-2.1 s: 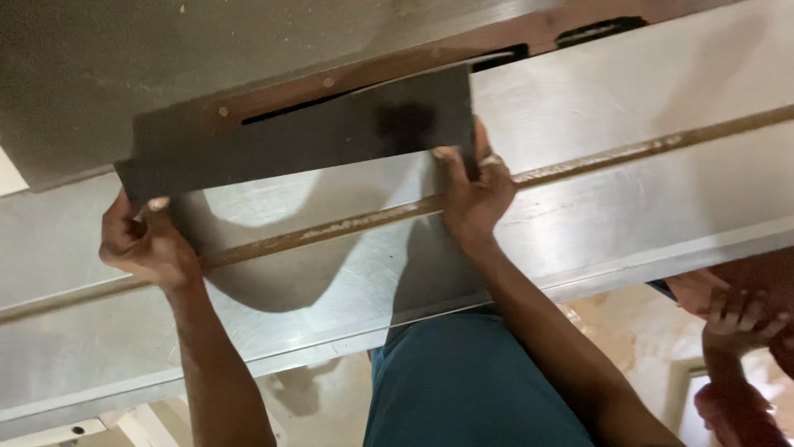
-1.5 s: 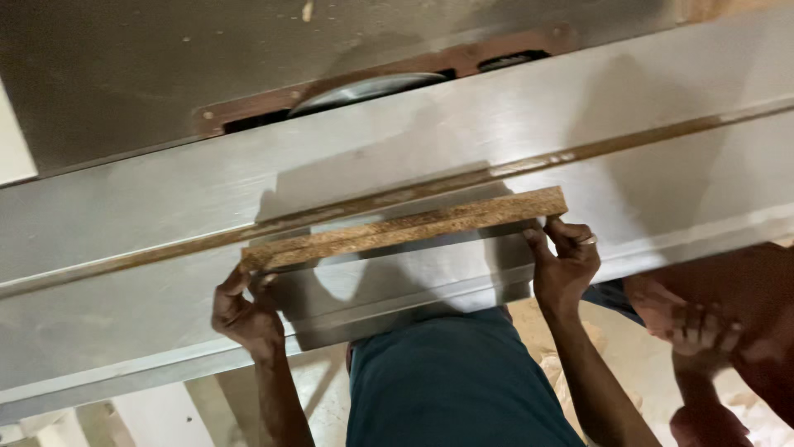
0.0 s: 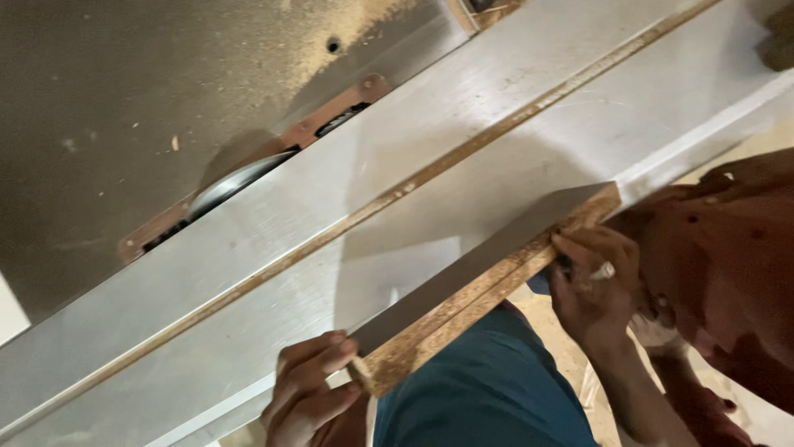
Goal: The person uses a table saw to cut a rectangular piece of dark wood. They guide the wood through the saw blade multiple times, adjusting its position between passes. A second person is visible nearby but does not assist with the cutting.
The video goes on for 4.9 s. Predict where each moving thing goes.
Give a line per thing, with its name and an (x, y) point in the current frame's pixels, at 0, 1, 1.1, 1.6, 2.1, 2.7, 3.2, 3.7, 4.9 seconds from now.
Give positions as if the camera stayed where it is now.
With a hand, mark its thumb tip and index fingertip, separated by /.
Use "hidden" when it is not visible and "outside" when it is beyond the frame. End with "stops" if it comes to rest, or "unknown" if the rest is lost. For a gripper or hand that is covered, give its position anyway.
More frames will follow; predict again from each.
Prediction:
dark tapered wood board: (484, 288) (426, 245) (418, 228) (362, 147) (349, 111) (338, 102) (341, 108) (349, 108) (335, 103)
aluminium sliding saw table: (397, 192) (397, 192) (397, 192) (397, 192) (397, 192) (397, 192) (397, 192) (315, 222) (308, 215)
left hand: (373, 383)/(362, 390) (314, 320)/(283, 297) (301, 301)/(271, 278) (279, 211)/(238, 200) (254, 172)/(225, 168) (259, 165)/(231, 159) (259, 167)/(234, 162) (257, 171)/(235, 161) (250, 172)/(233, 161)
right hand: (553, 261)/(556, 238) (512, 222)/(579, 189) (529, 201)/(579, 172) (445, 149)/(473, 87) (445, 109)/(456, 70) (415, 99)/(423, 60) (425, 100)/(433, 70) (435, 105)/(444, 77) (415, 92)/(413, 71)

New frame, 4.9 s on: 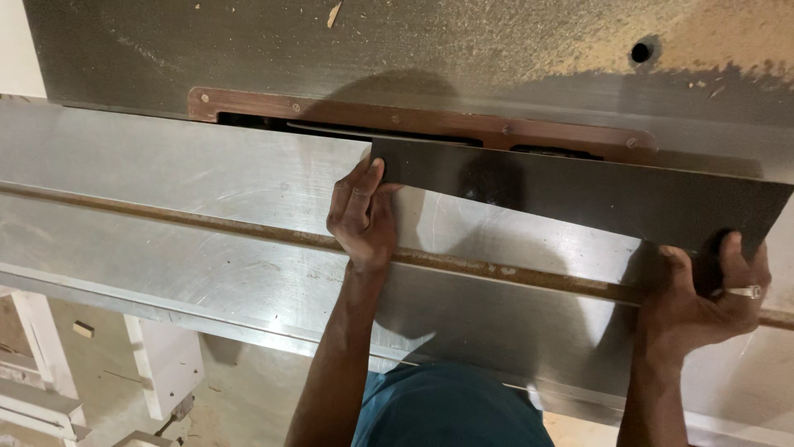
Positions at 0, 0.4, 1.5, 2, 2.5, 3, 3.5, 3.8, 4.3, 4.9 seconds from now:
dark tapered wood board: (568, 192) (559, 191) (561, 187) (564, 190) (567, 190) (560, 189) (554, 186) (548, 185) (539, 187) (521, 183)
aluminium sliding saw table: (407, 257) (403, 257) (414, 258) (420, 261) (424, 262) (427, 263) (431, 263) (435, 263) (448, 267) (472, 269)
left hand: (385, 178)/(377, 162) (388, 179)/(379, 164) (392, 179)/(381, 161) (389, 178)/(381, 163) (390, 179)/(380, 162) (386, 177)/(376, 161) (379, 176)/(369, 161) (370, 174)/(364, 159) (367, 176)/(362, 161) (352, 172)/(353, 155)
right hand: (674, 251)/(715, 243) (664, 245)/(700, 234) (674, 250)/(715, 240) (676, 246)/(715, 239) (683, 256)/(721, 240) (677, 250)/(714, 243) (674, 248)/(716, 239) (666, 244)/(707, 239) (659, 247)/(706, 236) (634, 242)/(688, 232)

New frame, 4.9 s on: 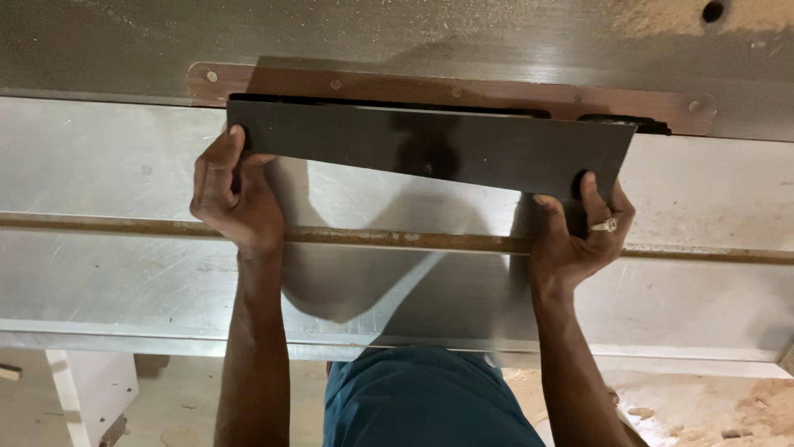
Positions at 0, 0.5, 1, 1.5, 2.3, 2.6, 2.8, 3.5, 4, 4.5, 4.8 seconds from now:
dark tapered wood board: (428, 145) (420, 143) (422, 142) (405, 137) (359, 215) (401, 345) (399, 359) (389, 345) (392, 354) (448, 423) (498, 406)
aluminium sliding saw table: (397, 238) (406, 237) (416, 238) stops
left hand: (245, 149)/(240, 128) (240, 145)/(235, 128) (239, 149)/(238, 133) (226, 146)/(220, 131) (181, 222)/(132, 212) (242, 345)/(193, 353) (250, 365)/(190, 362) (432, 428)/(437, 401) (180, 411)/(154, 385) outside/(254, 429) (319, 414)/(300, 399)
right hand: (538, 194)/(581, 179) (532, 193)/(577, 176) (535, 192)/(580, 174) (522, 192)/(559, 172) (509, 259)/(541, 236) (536, 358)/(600, 345) (528, 370)/(556, 350) (503, 386)/(526, 372) (524, 390)/(541, 367) (581, 415)/(612, 416) (626, 412)/(667, 414)

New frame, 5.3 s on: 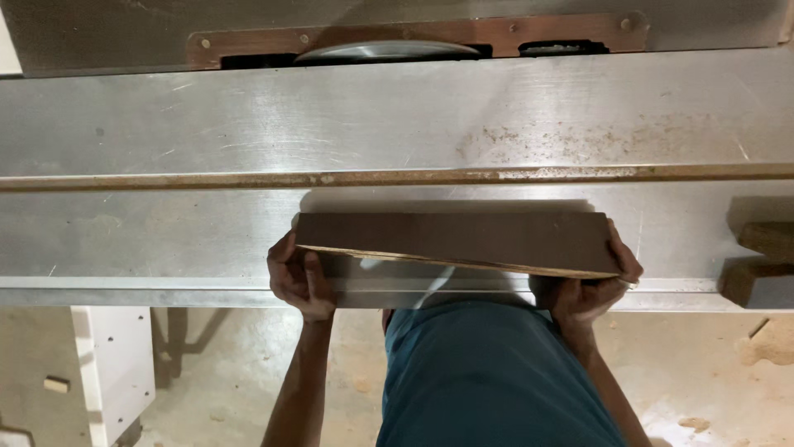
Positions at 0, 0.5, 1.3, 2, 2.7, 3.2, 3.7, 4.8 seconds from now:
dark tapered wood board: (457, 241) (453, 217) (330, 242) (58, 127) (62, 70) (128, 75) (73, 63) (80, 65)
left hand: (308, 252)/(293, 234) (322, 239)/(295, 218) (173, 284)/(145, 246) outside outside outside outside outside
right hand: (575, 264)/(615, 239) (572, 233)/(607, 223) (473, 248)/(502, 240) (209, 145)/(207, 128) (165, 106)/(160, 70) (267, 119)/(285, 119) (184, 103)/(200, 81) (195, 109)/(206, 82)

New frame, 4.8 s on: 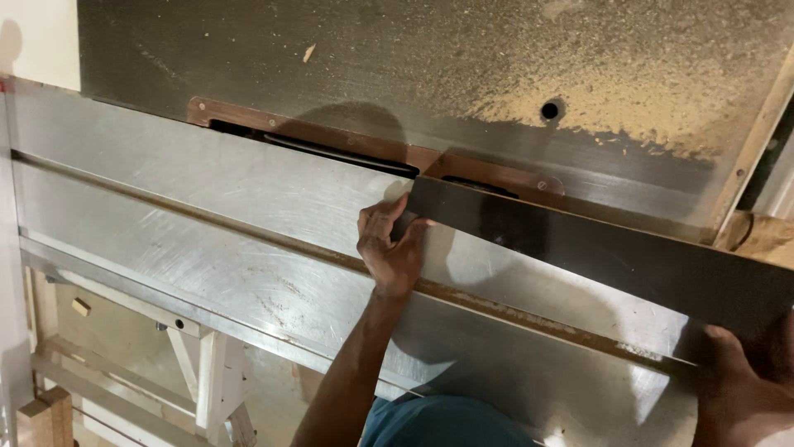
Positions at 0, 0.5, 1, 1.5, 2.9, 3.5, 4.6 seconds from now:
dark tapered wood board: (595, 252) (582, 247) (571, 244) (558, 242) (531, 232) (521, 229) (500, 221)
aluminium sliding saw table: (360, 266) (349, 264) (342, 262) (331, 262) (384, 275) (390, 275) (402, 278)
left hand: (427, 217)/(406, 197) (417, 214)/(398, 195) (405, 211)/(387, 192) (397, 209)/(379, 190) (386, 205)/(367, 186) (377, 205)/(361, 184) (360, 206)/(352, 186)
right hand: (709, 333)/(758, 315) (701, 323)/(738, 306) (693, 323)/(719, 317) (692, 320)/(699, 316) (667, 298)/(666, 291) (655, 298)/(664, 293) (623, 281)/(636, 279)

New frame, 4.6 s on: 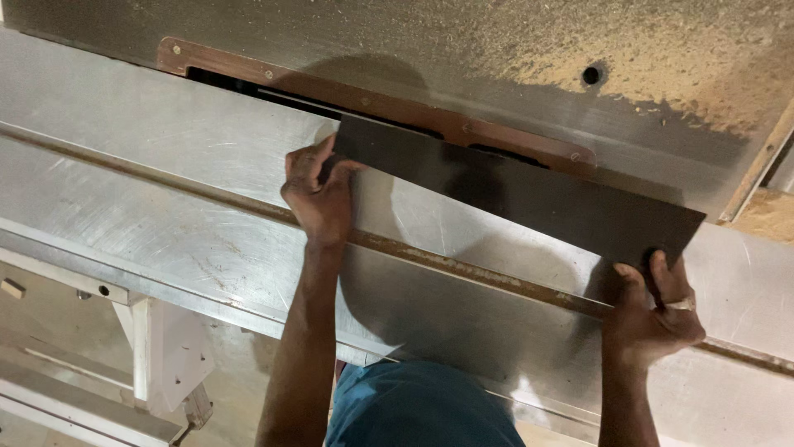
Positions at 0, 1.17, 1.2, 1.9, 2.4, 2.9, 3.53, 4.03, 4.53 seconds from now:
dark tapered wood board: (511, 190) (475, 177) (477, 180) (481, 182) (476, 180) (479, 213) (457, 271) (489, 282) (522, 293)
aluminium sliding saw table: (397, 250) (395, 249) (394, 251) (387, 247) (401, 252) (430, 263) (647, 315) (631, 269) (501, 270)
left hand: (348, 165)/(341, 141) (318, 155)/(306, 126) (318, 155)/(305, 126) (325, 155)/(309, 128) (319, 155)/(310, 129) (325, 183)/(309, 169) (368, 256)/(362, 242) unknown
right hand: (629, 255)/(646, 254) (593, 250)/(614, 242) (592, 250)/(614, 243) (599, 251)/(613, 247) (594, 252)/(620, 241) (594, 275)/(619, 268) outside/(713, 446) outside/(734, 427) outside

